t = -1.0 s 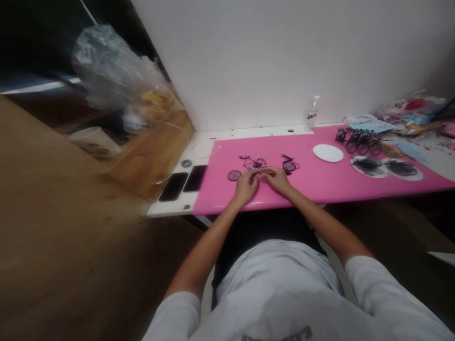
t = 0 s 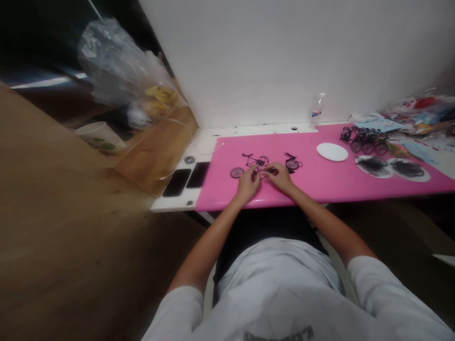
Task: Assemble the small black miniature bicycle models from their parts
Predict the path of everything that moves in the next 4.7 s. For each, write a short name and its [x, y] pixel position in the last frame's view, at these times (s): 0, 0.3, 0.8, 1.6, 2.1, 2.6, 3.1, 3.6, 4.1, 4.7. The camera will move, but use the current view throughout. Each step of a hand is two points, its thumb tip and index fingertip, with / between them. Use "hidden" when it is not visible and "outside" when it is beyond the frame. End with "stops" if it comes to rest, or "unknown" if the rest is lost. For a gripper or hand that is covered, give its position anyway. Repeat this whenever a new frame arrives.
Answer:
left hand: [259, 173]/[259, 165] [259, 173]/[258, 164] [256, 172]/[256, 166] [259, 173]/[259, 169] [259, 173]/[261, 169] [265, 175]/[263, 170] [266, 175]/[262, 173] stops

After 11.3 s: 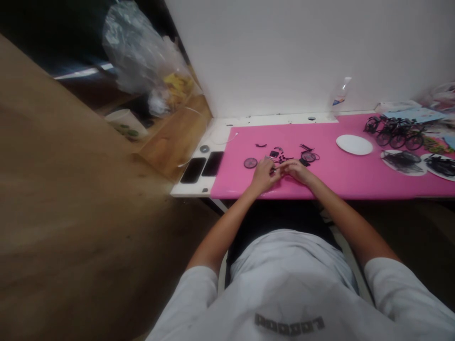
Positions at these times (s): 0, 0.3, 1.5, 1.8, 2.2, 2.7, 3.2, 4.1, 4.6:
left hand: [278, 170]/[274, 173] [278, 172]/[273, 173] [278, 168]/[274, 171] [282, 167]/[277, 163] [275, 157]/[274, 160] [269, 156]/[276, 164] [274, 161]/[276, 164] [279, 161]/[275, 159] [275, 157]/[276, 163]
right hand: [285, 171]/[280, 170] [284, 172]/[278, 170] [283, 171]/[278, 168] [286, 166]/[281, 164] [284, 159]/[281, 169] [287, 153]/[279, 169] [285, 155]/[278, 169] [284, 155]/[285, 169] [287, 158]/[280, 159]

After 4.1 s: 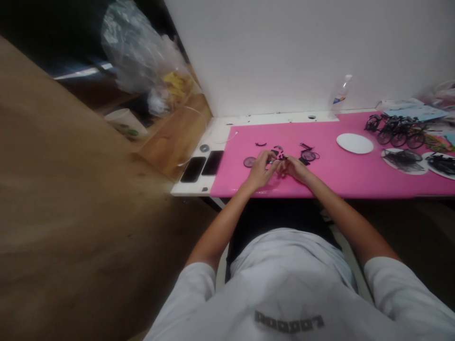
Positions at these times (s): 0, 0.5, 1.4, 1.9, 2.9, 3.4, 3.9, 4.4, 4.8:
black miniature bicycle frame: [279, 163] [277, 171] [277, 168] [276, 167] [277, 164] [277, 159] [281, 158] [284, 157] [288, 157]
left hand: [279, 160]/[275, 158] [275, 156]/[275, 162] [276, 154]/[273, 155] [271, 154]/[268, 158] [273, 161]/[271, 153] [275, 156]/[274, 147] [280, 156]/[280, 149] [273, 145]/[275, 160] [284, 152]/[286, 163]
right hand: [284, 154]/[285, 168] [287, 157]/[280, 158] [276, 164]/[277, 169] [274, 167]/[277, 171] [275, 166]/[277, 170] [279, 155]/[280, 146] [287, 149]/[285, 150] [290, 145]/[290, 144] [291, 148]/[291, 146]

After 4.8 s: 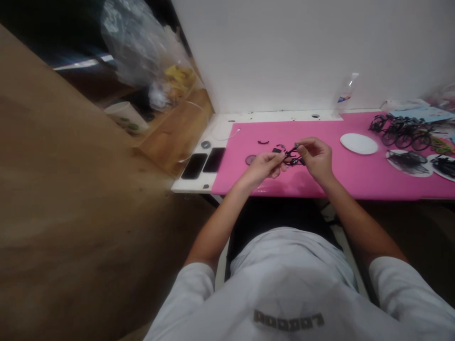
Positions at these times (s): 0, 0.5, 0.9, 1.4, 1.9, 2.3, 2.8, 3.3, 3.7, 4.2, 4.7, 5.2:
black miniature bicycle frame: [292, 156] [290, 159] [291, 161] [290, 162] [289, 165] [290, 165] [290, 166] [290, 165] [288, 161] [292, 163] [292, 168] [291, 170]
left hand: [289, 151]/[290, 162] [287, 149]/[287, 163] [289, 150]/[289, 164] [291, 154]/[287, 167] [290, 155]/[285, 169] [289, 159]/[286, 169] [288, 161]/[285, 169] unknown
right hand: [296, 147]/[296, 145] [291, 152]/[290, 149] [293, 151]/[293, 151] [290, 156]/[291, 154] [289, 159]/[291, 158] [288, 160]/[291, 160] [288, 161]/[291, 162] [289, 161]/[291, 161] [287, 157]/[288, 156] [280, 165]/[283, 162] [278, 168]/[281, 167] [279, 168]/[280, 169]

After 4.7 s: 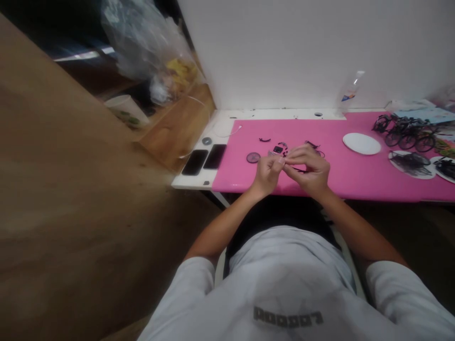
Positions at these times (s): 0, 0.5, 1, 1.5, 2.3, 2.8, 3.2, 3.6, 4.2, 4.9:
black miniature bicycle frame: [294, 167] [293, 169] [292, 169] [290, 159] [290, 160] [293, 164] [292, 164] [291, 165] [287, 159] [272, 152]
left hand: [286, 155]/[275, 173] [286, 157]/[273, 174] [284, 156]/[275, 174] [285, 141]/[277, 163] [282, 140]/[275, 164] [286, 145]/[280, 159] [287, 145]/[278, 157] [287, 150]/[276, 154] [284, 142]/[280, 156] [267, 138]/[266, 144]
right hand: [280, 166]/[282, 165] [280, 167]/[282, 168] [279, 167]/[282, 167] [283, 161]/[284, 157] [283, 160]/[281, 156] [283, 159]/[283, 156] [281, 159]/[284, 158] [282, 160]/[286, 164] [290, 151]/[288, 150] [297, 153]/[295, 153]

